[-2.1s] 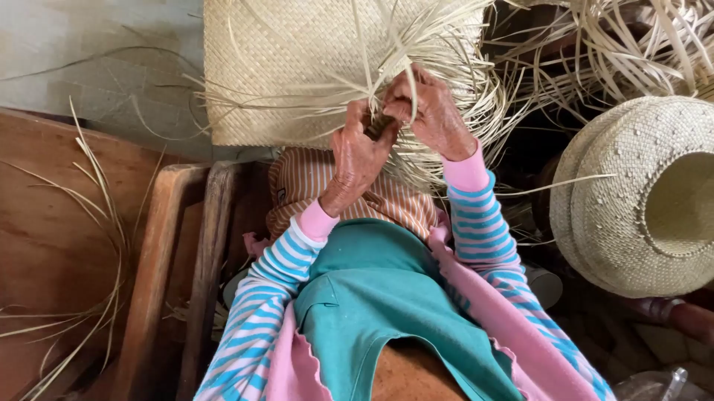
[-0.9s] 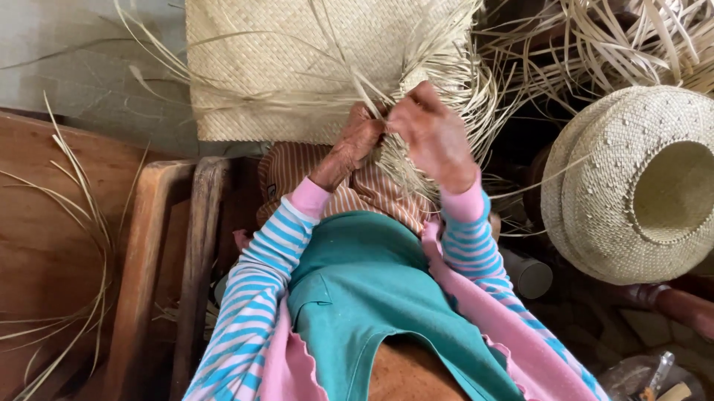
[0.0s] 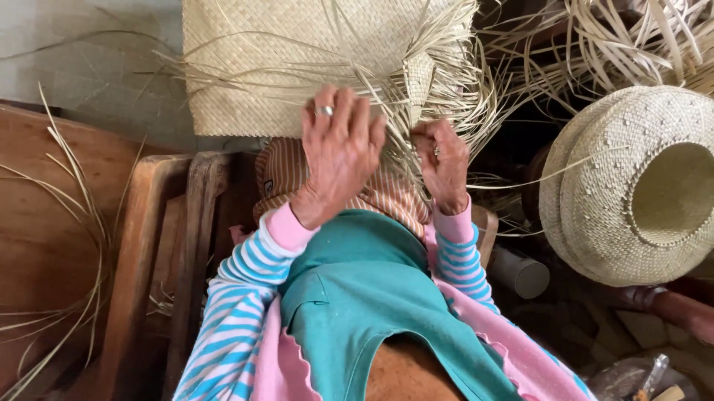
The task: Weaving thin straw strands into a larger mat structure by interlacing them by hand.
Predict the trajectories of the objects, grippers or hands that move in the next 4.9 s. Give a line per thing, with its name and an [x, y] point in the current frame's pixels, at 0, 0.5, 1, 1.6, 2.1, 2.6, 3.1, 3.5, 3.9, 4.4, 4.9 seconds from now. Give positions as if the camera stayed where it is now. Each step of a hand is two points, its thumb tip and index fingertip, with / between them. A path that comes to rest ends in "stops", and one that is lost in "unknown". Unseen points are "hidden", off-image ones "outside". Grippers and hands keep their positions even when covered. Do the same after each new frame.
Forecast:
small woven straw piece with loose strands: [419, 89] [410, 89] [403, 93] [408, 101] [407, 118] [414, 115] [419, 113] stops
left hand: [382, 112]/[366, 111] [369, 119]/[368, 124] [362, 112]/[357, 123] [373, 134]/[374, 141] [382, 137]/[375, 151] [380, 137]/[381, 142] [381, 140]/[383, 140] [383, 140]/[391, 142] [376, 139]/[384, 138] [380, 138]/[370, 128] [382, 141]/[376, 139]
right hand: [418, 134]/[413, 135] [403, 151]/[401, 155] [410, 146]/[403, 155] [397, 138]/[375, 132] [496, 148]/[493, 121] [436, 123]/[439, 105] [387, 131]/[386, 119] [395, 151]/[394, 150] [398, 133]/[395, 140] [386, 137]/[388, 138] [395, 129]/[398, 133]

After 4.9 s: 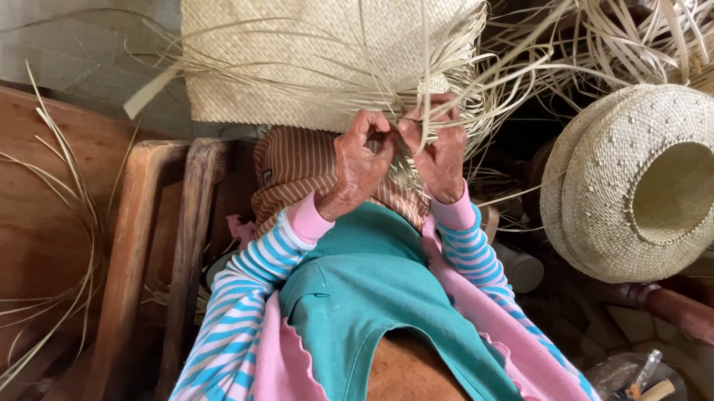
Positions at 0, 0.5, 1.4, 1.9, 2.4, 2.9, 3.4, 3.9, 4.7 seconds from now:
small woven straw piece with loose strands: [427, 102] [429, 107] [428, 110] [428, 109] [423, 115] [423, 119] [418, 121] [425, 119] [424, 116]
left hand: [389, 133]/[383, 131] [399, 128]/[402, 133] [398, 137]/[403, 138] [398, 142]/[400, 148] [401, 144]/[406, 134] [404, 138]/[409, 142] [385, 135]/[394, 140] [403, 127]/[403, 123] [364, 107]/[358, 122]
right hand: [404, 121]/[407, 125] [403, 147]/[405, 146] [406, 144]/[406, 145] [397, 128]/[410, 132] [398, 129]/[400, 128] [411, 141]/[406, 140] [402, 148]/[406, 141] [393, 151]/[391, 140] [445, 145]/[439, 135]

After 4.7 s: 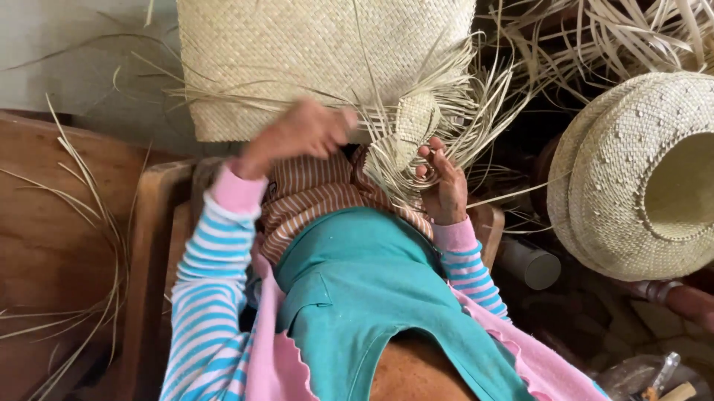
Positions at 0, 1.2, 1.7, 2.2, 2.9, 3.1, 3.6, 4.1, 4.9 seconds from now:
small woven straw piece with loose strands: [415, 125] [349, 24] [352, 22] [371, 40] [373, 56] [376, 58] [372, 59] [374, 62] [386, 59]
left hand: [349, 125]/[346, 138] [337, 50]/[327, 45] [336, 53]/[333, 50] [350, 58]/[335, 51] [332, 76]/[329, 91] [338, 84]/[337, 93] [344, 91]/[350, 98] [345, 89]/[348, 98] [354, 77]/[353, 90]
right hand: [438, 152]/[432, 143] [482, 45]/[515, 6] [329, 53]/[327, 41] [232, 269]/[202, 256] [380, 119]/[379, 120] [388, 105]/[388, 107] [364, 81]/[332, 82] outside [485, 216]/[499, 214]

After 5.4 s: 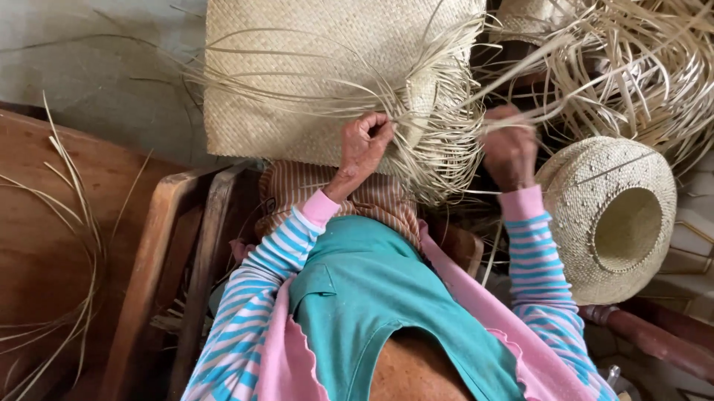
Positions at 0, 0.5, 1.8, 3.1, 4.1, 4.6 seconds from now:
small woven straw piece with loose strands: [418, 111] [418, 111] [449, 126] [435, 121] [434, 127] [437, 138]
left hand: [393, 124]/[393, 129] [390, 123]/[390, 126] [413, 144]/[412, 148] [395, 146]/[400, 140] [405, 147]/[402, 162] [401, 147]/[399, 156]
right hand: [491, 131]/[492, 117] [471, 125]/[486, 110] [431, 135]/[433, 134] [417, 132]/[415, 137] [490, 118]/[475, 103] [412, 146]/[415, 134]

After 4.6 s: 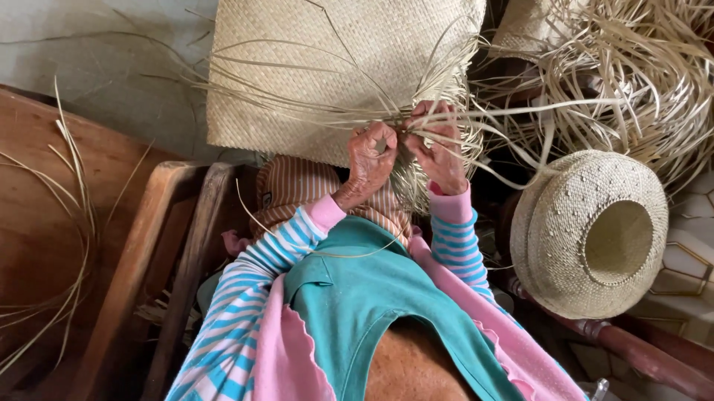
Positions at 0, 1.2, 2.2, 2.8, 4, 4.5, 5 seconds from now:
left hand: [395, 139]/[393, 146] [401, 139]/[405, 136] [401, 142]/[407, 144] [391, 149]/[407, 145] [396, 137]/[403, 141] [404, 140]/[408, 136] [398, 137]/[402, 142]
right hand: [405, 135]/[408, 122] [406, 125]/[408, 126] [404, 137]/[408, 140] [405, 137]/[408, 137] [408, 144]/[406, 145] [404, 127]/[408, 120] [415, 144]/[412, 141]

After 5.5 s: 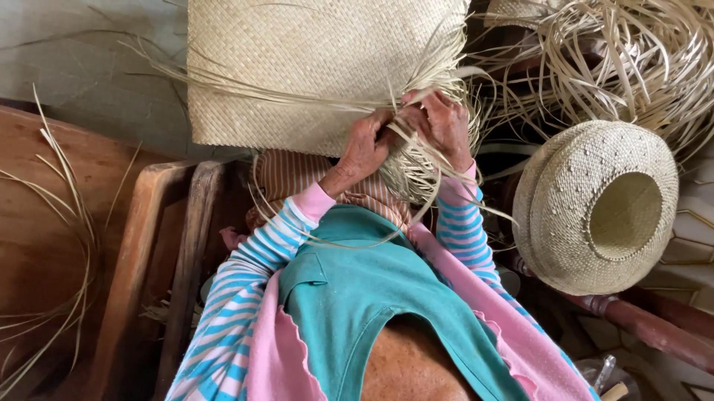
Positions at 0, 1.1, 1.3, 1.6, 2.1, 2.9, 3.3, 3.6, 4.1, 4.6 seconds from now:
left hand: [393, 127]/[405, 118] [392, 112]/[387, 123] [394, 108]/[380, 127] [393, 108]/[383, 132] [389, 118]/[385, 118] [383, 119]/[378, 127] [418, 117]/[409, 131] [376, 119]/[385, 120] [404, 131]/[383, 130] [402, 124]/[397, 125]
right hand: [399, 110]/[408, 105] [547, 136]/[520, 116] outside [509, 128]/[530, 117] [401, 109]/[392, 101] [397, 114]/[401, 118] [358, 193]/[359, 172] [369, 183]/[356, 164] [416, 160]/[418, 143] [402, 168]/[426, 141]

